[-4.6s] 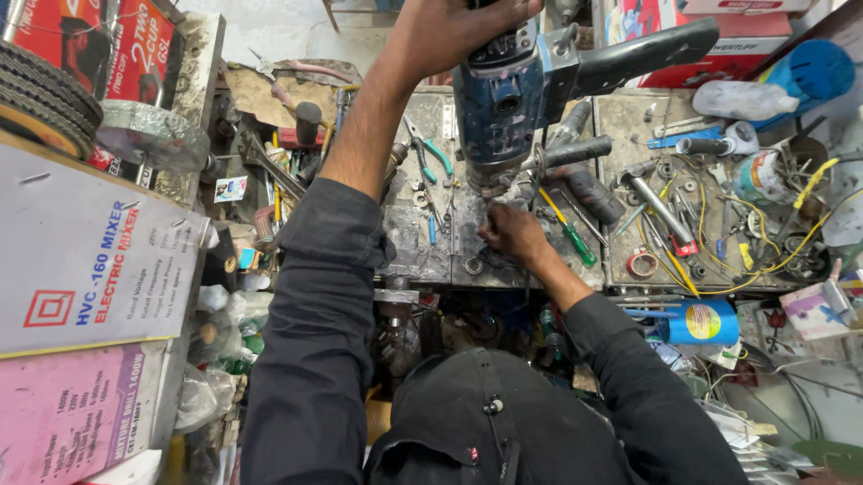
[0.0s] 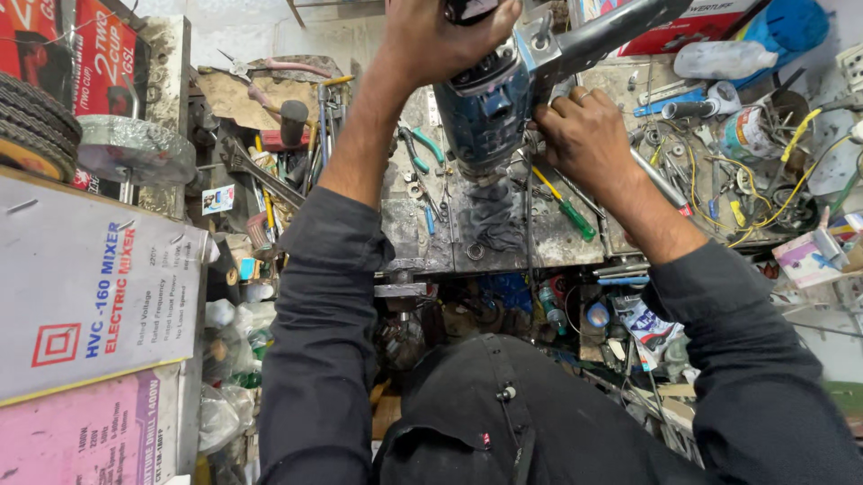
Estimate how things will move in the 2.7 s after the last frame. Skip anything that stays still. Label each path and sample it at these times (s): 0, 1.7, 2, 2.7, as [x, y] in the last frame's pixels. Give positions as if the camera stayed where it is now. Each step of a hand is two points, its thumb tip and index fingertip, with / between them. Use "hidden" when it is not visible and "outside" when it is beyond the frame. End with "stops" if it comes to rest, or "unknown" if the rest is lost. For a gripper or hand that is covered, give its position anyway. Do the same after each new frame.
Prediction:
metal hex key: hidden [542, 148] [524, 152] [535, 155]
right hand: [548, 134]/[544, 121] [556, 161]/[545, 167] [521, 174]/[516, 177] [553, 144]/[550, 147]

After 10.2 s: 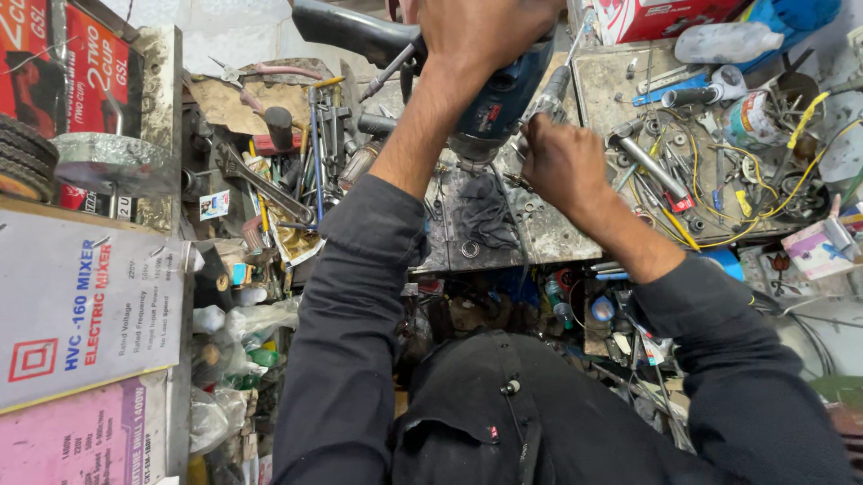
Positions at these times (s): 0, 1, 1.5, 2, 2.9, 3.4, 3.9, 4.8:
blue electric mixer drill with black handles: hidden hidden [508, 92] [514, 86] [505, 91] [508, 94] [521, 85] [491, 110]
metal hex key: hidden [483, 155] [472, 133] [469, 118] [517, 131] hidden hidden hidden
right hand: [531, 139]/[539, 137] [467, 176]/[533, 79] [450, 140]/[545, 94] [466, 127]/[451, 130] [521, 148]/[533, 138] [516, 139]/[529, 152] [522, 126]/[531, 146] [627, 154]/[605, 172]

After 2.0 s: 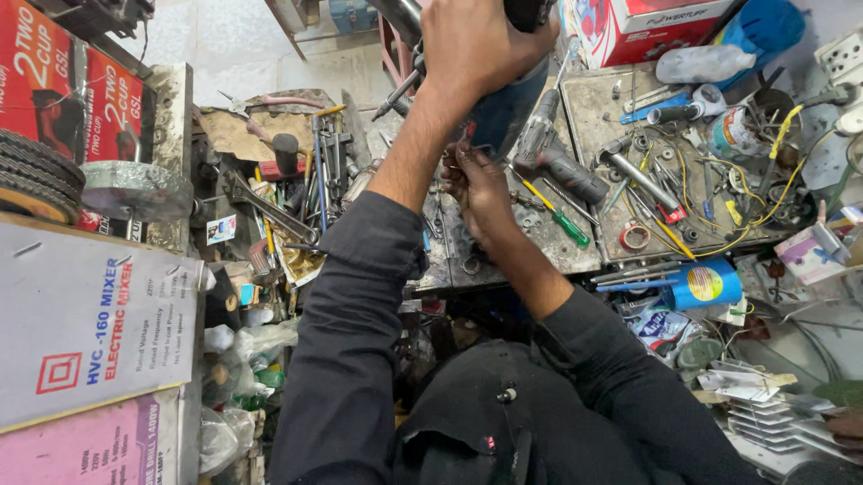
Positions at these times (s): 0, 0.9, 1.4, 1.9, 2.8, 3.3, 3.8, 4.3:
blue electric mixer drill with black handles: [507, 108] [499, 112] [502, 115] [514, 107] [486, 130] [471, 132] [446, 126] [444, 92]
metal hex key: [465, 139] [512, 150] hidden hidden hidden hidden hidden hidden
left hand: [549, 20]/outside [560, 27]/outside [550, 9]/[515, 7] outside/[502, 0] [509, 88]/[502, 58] [466, 126]/[487, 77] [429, 100]/[436, 43] [443, 8]/outside
right hand: [464, 148]/[449, 151] [517, 165]/[528, 156] [512, 157]/[524, 169] [517, 145]/[526, 163] [619, 168]/[599, 186] [567, 16]/[562, 26] unknown

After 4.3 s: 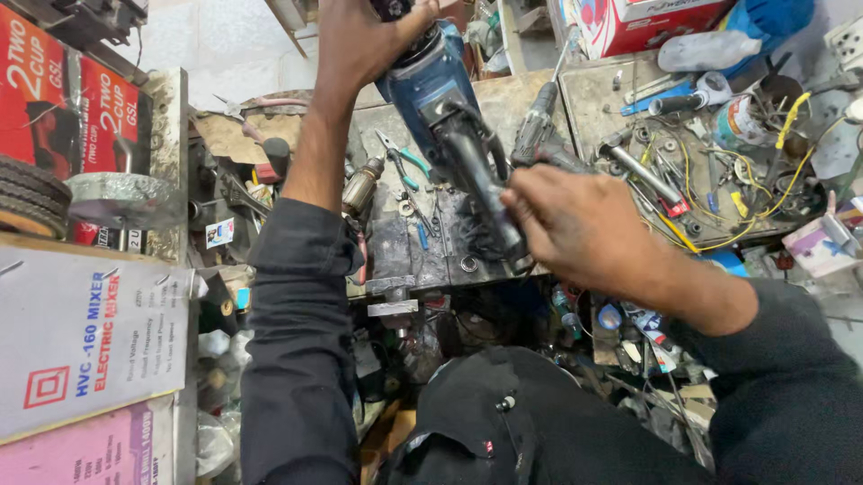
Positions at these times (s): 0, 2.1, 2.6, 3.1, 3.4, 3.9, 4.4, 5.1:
blue electric mixer drill with black handles: [434, 92] hidden [481, 128] [481, 125] [481, 123] [482, 123] [492, 129] [498, 136]
metal hex key: hidden [508, 181] [491, 180] [476, 179] [482, 179] [520, 169] [516, 163] [516, 177]
right hand: [512, 202]/[530, 206] [518, 201]/[522, 211] [501, 214]/[528, 121] [467, 195]/[496, 169] [478, 192]/[476, 198] [532, 175]/[533, 167] [540, 167]/[530, 158] [518, 187]/[530, 195]

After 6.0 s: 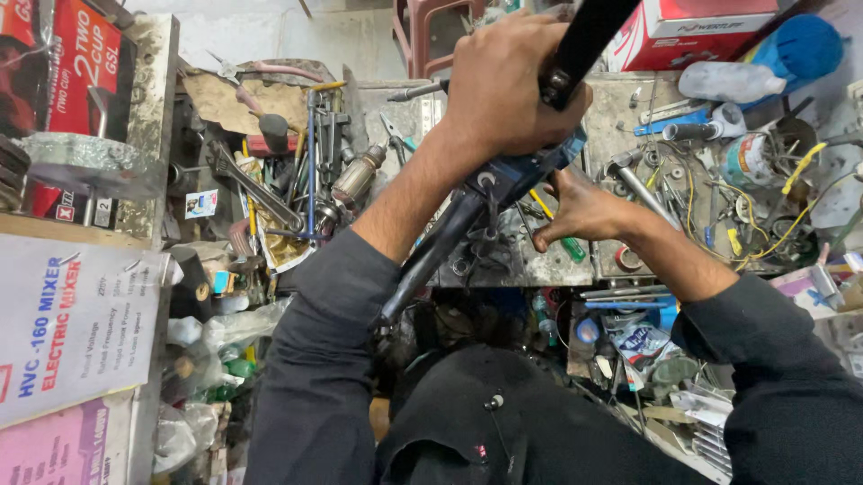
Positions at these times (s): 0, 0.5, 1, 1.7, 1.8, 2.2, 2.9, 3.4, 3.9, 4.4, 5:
blue electric mixer drill with black handles: [523, 162] [519, 168] [522, 146] [511, 151] [516, 150] [518, 157] [515, 154] [529, 148] [511, 152] [505, 166] [513, 161]
metal hex key: [525, 222] [498, 224] [491, 215] [527, 190] [528, 190] [531, 187] [530, 188] [528, 193] [526, 201] [515, 214] [499, 217]
left hand: [580, 88]/[566, 58] [579, 95]/[568, 62] [583, 54]/[563, 14] [568, 66]/[553, 21] [576, 66]/[560, 25] [578, 74]/[559, 49] [576, 68]/[559, 30] [594, 69]/[574, 41] [561, 83]/[535, 60] [555, 95]/[532, 72] [566, 85]/[538, 70]
right hand: [537, 244]/[533, 157] [489, 248]/[527, 160] [490, 214]/[505, 199] [546, 206]/[550, 197] [547, 205]/[545, 190] [559, 202]/[546, 180] [558, 209]/[551, 183] [530, 194]/[548, 198] [541, 220]/[523, 221] [541, 240]/[527, 238] [498, 246]/[494, 243]

